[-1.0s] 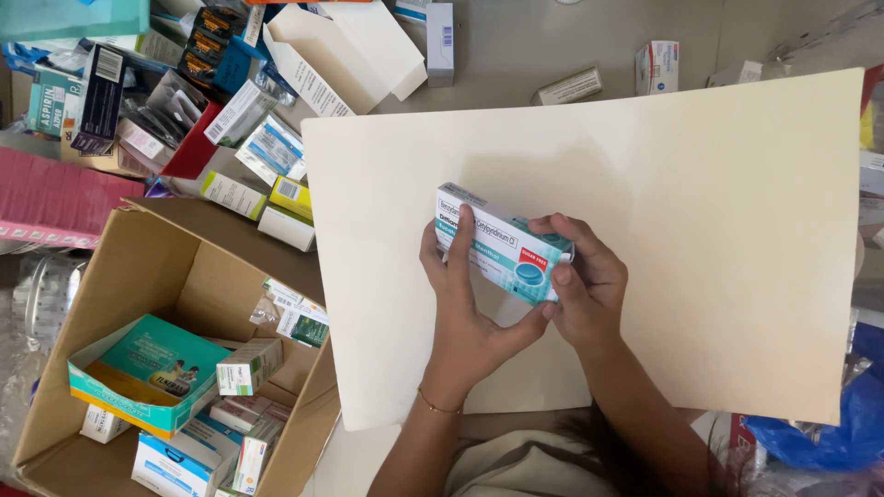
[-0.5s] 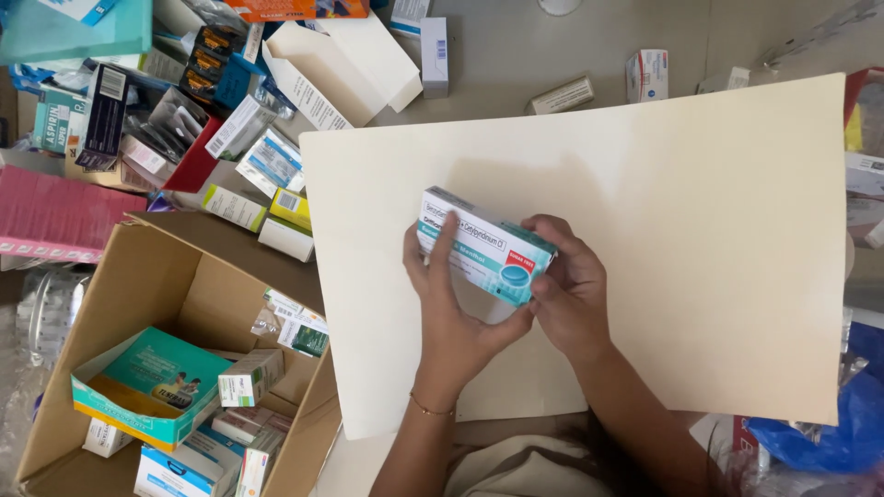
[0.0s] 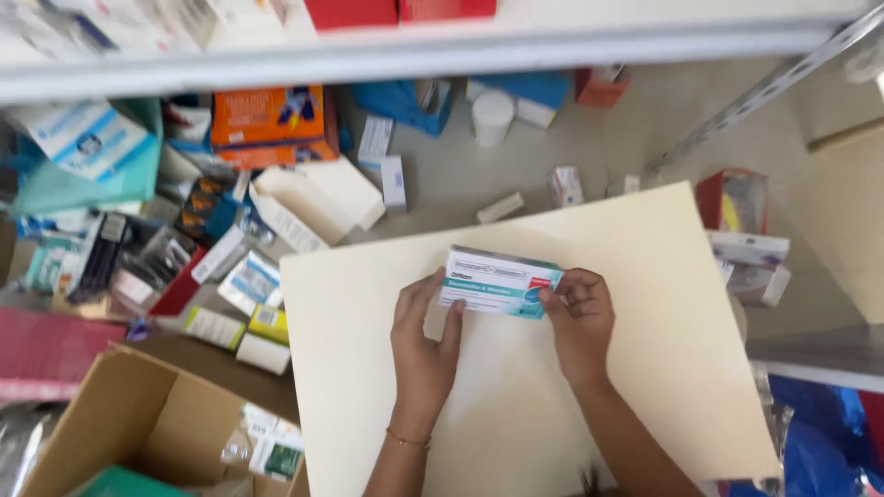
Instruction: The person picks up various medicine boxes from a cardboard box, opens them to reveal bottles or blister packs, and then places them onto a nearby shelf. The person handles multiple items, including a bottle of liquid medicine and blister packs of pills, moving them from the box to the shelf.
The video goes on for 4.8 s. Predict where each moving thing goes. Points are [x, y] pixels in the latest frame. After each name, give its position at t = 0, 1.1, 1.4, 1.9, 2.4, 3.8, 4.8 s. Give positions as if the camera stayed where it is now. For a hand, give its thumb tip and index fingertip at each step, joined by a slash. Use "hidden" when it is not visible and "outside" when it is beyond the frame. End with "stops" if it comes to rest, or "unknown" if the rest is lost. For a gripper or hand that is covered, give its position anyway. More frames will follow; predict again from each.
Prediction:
teal and white medicine box: [500, 283] [573, 17] [560, 7] outside hidden hidden hidden
white medicine box with green triangles: hidden hidden hidden hidden hidden [269, 407] [475, 323]
left hand: [459, 301]/[438, 266] [538, 77]/[509, 21] [582, 48]/[516, 3] [593, 46]/outside [205, 313]/[133, 291] [264, 493]/[203, 441] [462, 384]/[443, 327]
right hand: [543, 293]/[560, 278] [638, 38]/[642, 1] [624, 30]/outside [616, 31]/outside [341, 229]/[323, 219] [337, 377]/[285, 331] [494, 291]/[460, 283]

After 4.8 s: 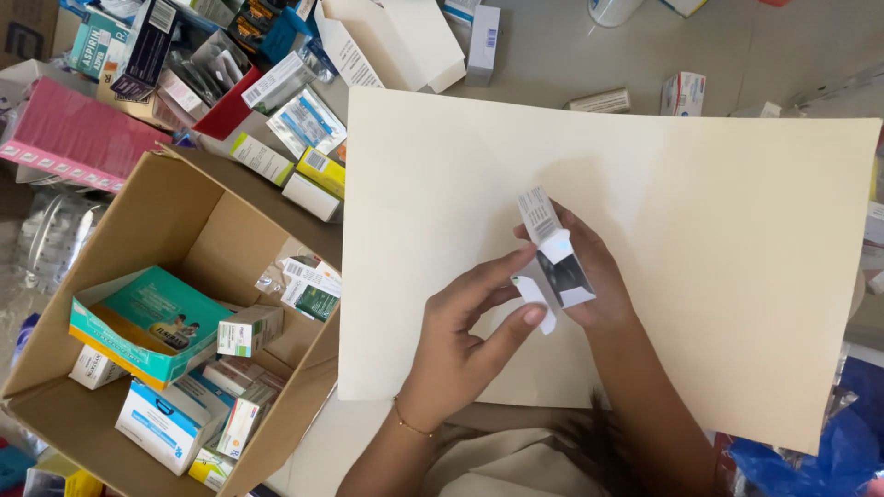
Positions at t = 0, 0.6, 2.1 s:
left hand: [539, 310]/[530, 247] [525, 293]/[506, 233] [492, 291]/[489, 273]
right hand: [576, 222]/[536, 206] [622, 216]/[598, 187] [606, 222]/[593, 195]

